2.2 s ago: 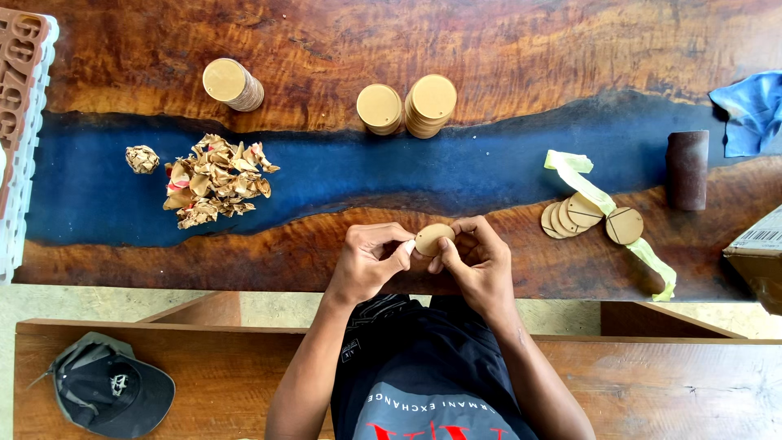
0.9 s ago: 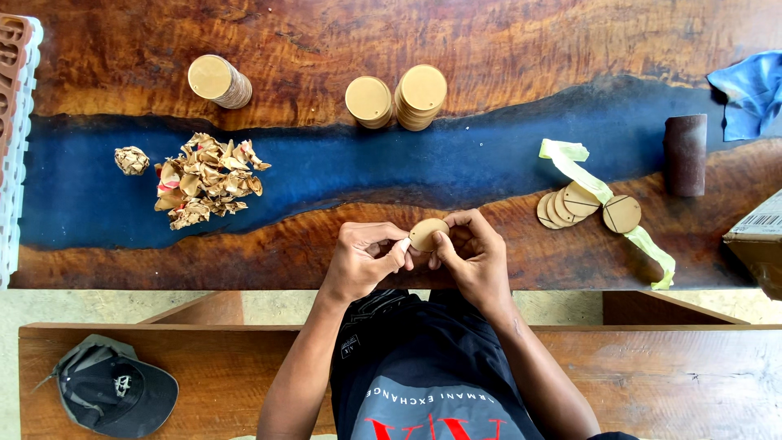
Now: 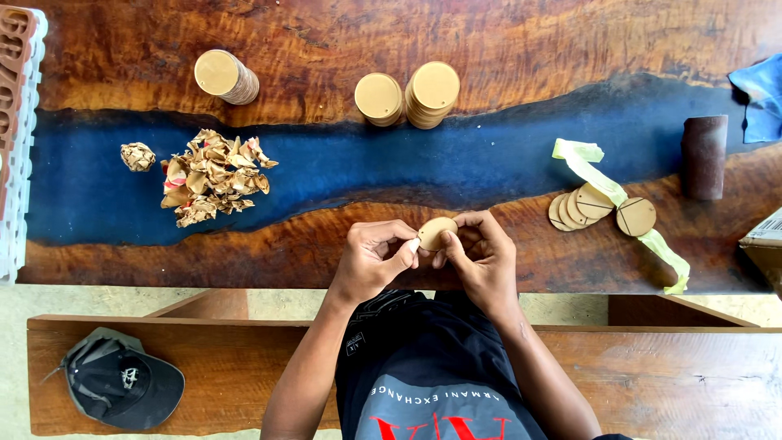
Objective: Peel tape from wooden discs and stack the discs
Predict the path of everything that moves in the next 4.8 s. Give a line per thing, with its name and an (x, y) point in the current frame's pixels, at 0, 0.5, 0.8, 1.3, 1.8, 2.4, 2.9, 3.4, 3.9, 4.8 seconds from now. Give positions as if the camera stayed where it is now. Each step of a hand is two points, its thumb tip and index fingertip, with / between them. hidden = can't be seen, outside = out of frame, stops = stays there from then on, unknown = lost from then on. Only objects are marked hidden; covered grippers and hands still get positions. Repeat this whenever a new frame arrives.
left hand: (420, 243)/(422, 256) (420, 245)/(417, 254) (422, 247)/(421, 255) (418, 238)/(427, 211) (420, 240)/(427, 207) (416, 240)/(430, 209) (420, 240)/(432, 206) (424, 244)/(439, 219) stops
right hand: (448, 234)/(451, 223) (441, 239)/(445, 231) (444, 235)/(443, 224) (431, 235)/(429, 201) (426, 245)/(423, 244) (427, 247)/(428, 246) (427, 247)/(423, 247) (430, 252)/(430, 252) (439, 250)/(435, 249) (448, 236)/(448, 245)

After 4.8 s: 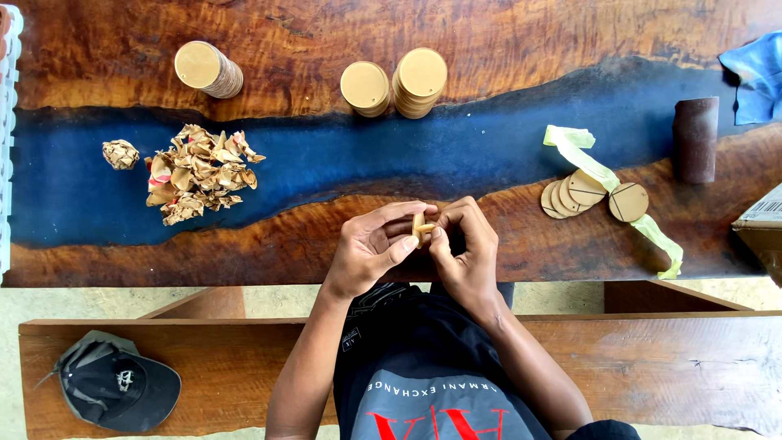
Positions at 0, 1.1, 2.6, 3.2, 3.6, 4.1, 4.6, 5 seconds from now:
round tan disc with hole: (418, 229) (386, 210) (410, 219) (405, 214) (405, 213) (402, 216) (386, 228) (365, 209)
piece of brown paper tape: (426, 227) (412, 232) (438, 221) (469, 207) (459, 211) (458, 210) (326, 218) (188, 175)
left hand: (419, 241)/(426, 207) (387, 222)/(382, 185) (419, 237)/(418, 198) (397, 223)/(405, 187) (399, 221)/(407, 184) (395, 221)/(407, 187) (378, 215)/(385, 183) (347, 214)/(346, 178)
right hand: (440, 225)/(441, 233) (413, 245)/(424, 254) (428, 217)/(424, 218) (462, 202)/(456, 200) (478, 208)/(442, 197) (461, 210)/(451, 194) (323, 216)/(312, 212) (193, 173)/(174, 167)

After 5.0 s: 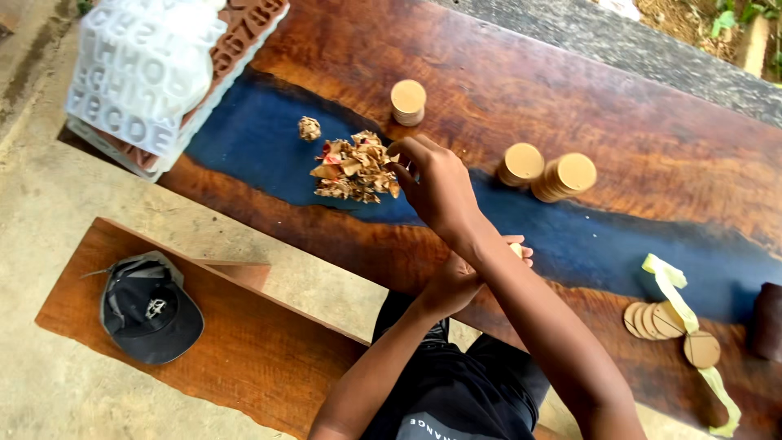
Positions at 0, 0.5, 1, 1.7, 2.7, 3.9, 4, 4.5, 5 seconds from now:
round tan disc with hole: (516, 251) (500, 238) (494, 237) (530, 162) stops
round tan disc with dark lines: (701, 350) (701, 350) (701, 350) (701, 350) hidden (606, 310) (577, 297) (535, 276) (532, 274)
left hand: (499, 248)/(510, 221) (496, 256)/(508, 224) (475, 238)/(492, 219) (490, 244)/(513, 238) (503, 256)/(523, 250) (523, 263)/(539, 255) (531, 270)/(544, 262) (536, 275)/(544, 273) (533, 272)/(536, 276)
right hand: (396, 167)/(390, 158) (373, 159)/(371, 152) (480, 246)/(478, 206) (518, 182)/(547, 141) (712, 323)/(731, 306) (644, 321)/(630, 306) (612, 300)/(598, 288) (556, 280)/(552, 279) (546, 278)/(550, 255)

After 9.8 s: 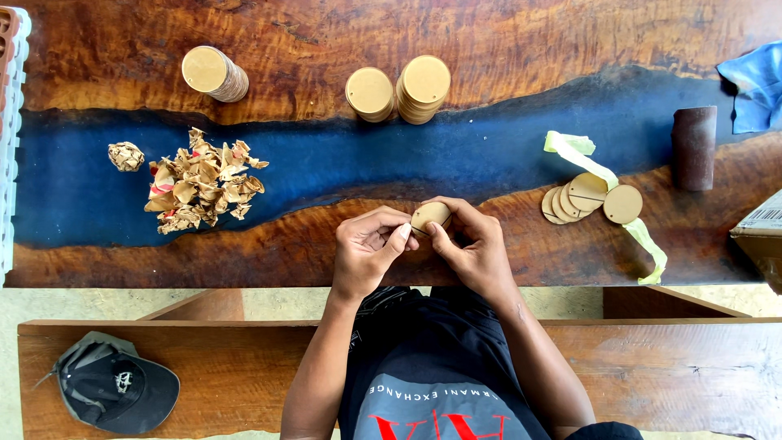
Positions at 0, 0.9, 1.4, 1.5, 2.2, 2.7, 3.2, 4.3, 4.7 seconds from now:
left hand: (409, 227)/(415, 229) (415, 239)/(415, 241) (414, 235)/(417, 238) (412, 234)/(417, 238) (412, 235)/(412, 242) (413, 243)/(411, 253) (416, 246)/(406, 254) (416, 247)/(407, 248) (415, 243)/(411, 243)
right hand: (433, 225)/(426, 202) (431, 231)/(421, 213) (428, 228)/(417, 207) (430, 226)/(418, 206) (427, 229)/(411, 211) (425, 234)/(409, 221) (425, 237)/(410, 225) (425, 236)/(409, 221) (425, 228)/(407, 211)

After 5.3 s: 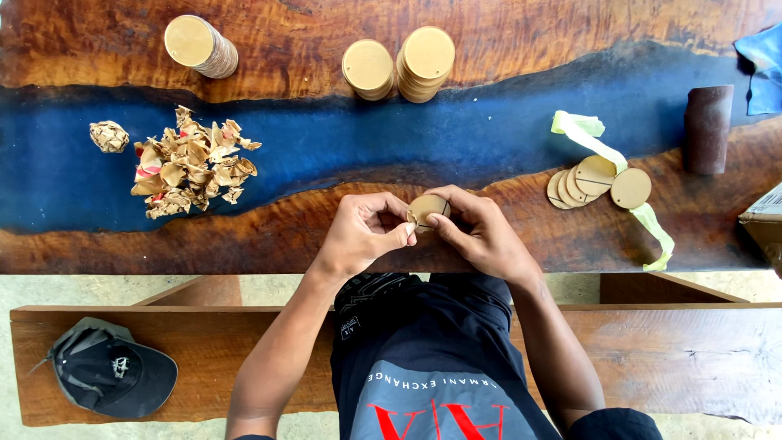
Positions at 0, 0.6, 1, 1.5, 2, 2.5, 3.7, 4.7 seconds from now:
round tan disc with dark lines: (428, 211) (430, 210) (426, 206) (424, 208) (414, 201) (422, 206) (422, 208) (428, 211)
left hand: (414, 232)/(414, 223) (419, 231)/(413, 225) (418, 227)/(411, 222) (409, 223)/(409, 233) (408, 219)/(405, 226) (418, 229)/(418, 226) (416, 224)/(425, 189) (424, 229)/(431, 192)
right hand: (428, 216)/(413, 200) (430, 215)/(416, 202) (428, 213)/(410, 186) (425, 215)/(427, 164) (421, 221)/(420, 206) (425, 221)/(427, 220) (433, 226)/(431, 223) (433, 222)/(436, 224)

